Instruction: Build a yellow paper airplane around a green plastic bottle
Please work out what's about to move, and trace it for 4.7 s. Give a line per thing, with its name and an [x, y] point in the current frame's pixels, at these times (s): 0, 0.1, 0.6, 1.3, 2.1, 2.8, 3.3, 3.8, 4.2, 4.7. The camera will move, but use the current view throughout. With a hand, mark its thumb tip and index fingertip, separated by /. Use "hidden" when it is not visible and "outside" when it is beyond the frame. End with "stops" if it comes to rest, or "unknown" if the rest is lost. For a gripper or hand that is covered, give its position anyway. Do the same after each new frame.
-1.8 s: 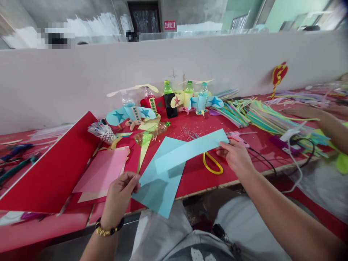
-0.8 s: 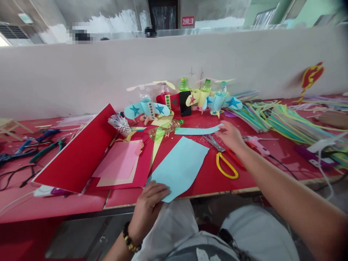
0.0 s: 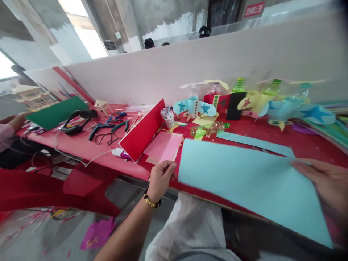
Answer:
wide light blue paper piece: [247, 181] [245, 180] [237, 176] [241, 184] [242, 186] [239, 181] [267, 159] [302, 132] [264, 116] [270, 118]
left hand: [175, 164]/[176, 168] [172, 164]/[173, 165] [184, 177]/[181, 165] [178, 167]/[182, 161] [171, 149]/[172, 145] [167, 153]/[174, 151] [174, 158]/[178, 159] [182, 166]/[180, 164] [179, 165]/[181, 165] [178, 160]/[179, 164]

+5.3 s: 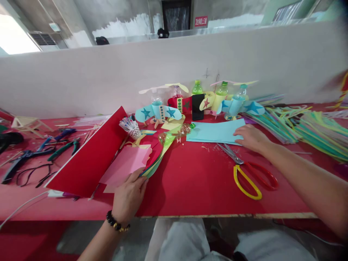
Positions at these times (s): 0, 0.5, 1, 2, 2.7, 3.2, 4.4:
narrow light blue paper strip: [215, 141] [200, 140] [196, 136] [146, 144] stops
large light blue paper sheet: [152, 171] [150, 170] [144, 161] hidden [165, 163] [203, 181] [200, 172]
stack of pink, red and yellow papers: [134, 163] [134, 163] [133, 154] [128, 166] [132, 166] [133, 168] [133, 168]
left hand: [146, 179]/[147, 180] [146, 178]/[146, 179] [136, 166]/[136, 168] [139, 176]/[144, 174] [144, 186]/[150, 174] [155, 205]/[170, 191] [175, 190]/[172, 193]
right hand: [233, 136]/[233, 134] [208, 145]/[209, 145] [205, 137]/[205, 138] [147, 172]/[147, 173] [178, 177]/[176, 182] [243, 219]/[241, 220] [231, 190]/[235, 192]

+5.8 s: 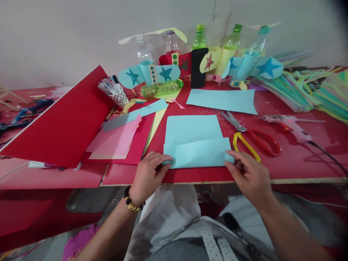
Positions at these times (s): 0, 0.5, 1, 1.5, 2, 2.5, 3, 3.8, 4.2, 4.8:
right hand: [227, 162]/[226, 153] [231, 161]/[236, 146] [230, 164]/[222, 157] [229, 164]/[221, 158] [230, 164]/[221, 159] [229, 163]/[222, 158] [229, 164]/[221, 159] [230, 163]/[227, 154] stops

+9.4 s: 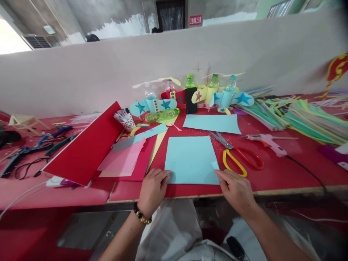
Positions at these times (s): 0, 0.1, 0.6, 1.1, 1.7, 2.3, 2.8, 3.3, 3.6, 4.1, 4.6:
left hand: [168, 176]/[172, 173] [168, 175]/[172, 172] [168, 175]/[171, 171] [168, 175]/[171, 171] [168, 175]/[171, 171] [167, 176]/[171, 170] [197, 195]/[201, 176] [195, 196]/[199, 178] [190, 197]/[198, 180] [163, 199]/[169, 183] [185, 196]/[186, 180]
right hand: [221, 175]/[214, 172] [221, 175]/[214, 172] [222, 176]/[215, 172] [222, 177]/[215, 173] [222, 177]/[214, 173] [222, 177]/[215, 173] [222, 177]/[215, 173] [193, 203]/[189, 182] [202, 200]/[202, 179] [216, 200]/[216, 180] [190, 205]/[189, 182]

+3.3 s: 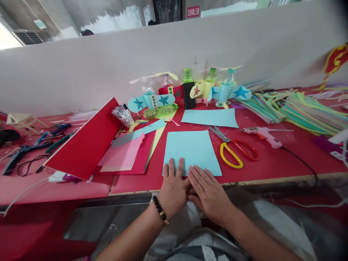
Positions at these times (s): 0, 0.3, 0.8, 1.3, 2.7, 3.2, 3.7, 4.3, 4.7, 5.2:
large light blue paper sheet: [190, 153] [190, 152] [189, 153] [187, 151] [189, 152] [190, 153] [185, 154] stops
scissors with red and yellow handles: [231, 145] [231, 145] [231, 145] [231, 145] [230, 144] [241, 159] [283, 213] [273, 260] [262, 255] [262, 253]
left hand: [193, 187]/[197, 169] [188, 188]/[196, 171] [162, 191]/[168, 175] [183, 187]/[185, 172] [168, 185]/[167, 173] [178, 191]/[179, 176] [205, 185]/[203, 174] [201, 167]/[200, 158] [200, 182]/[199, 160] [199, 177]/[199, 158]
right hand: [191, 193]/[187, 174] [200, 191]/[199, 170] [214, 190]/[213, 171] [188, 195]/[187, 174] [230, 154]/[233, 145] [247, 169]/[244, 153] [278, 212]/[264, 195] outside/[249, 252] [292, 248]/[243, 247] [291, 245]/[241, 247]

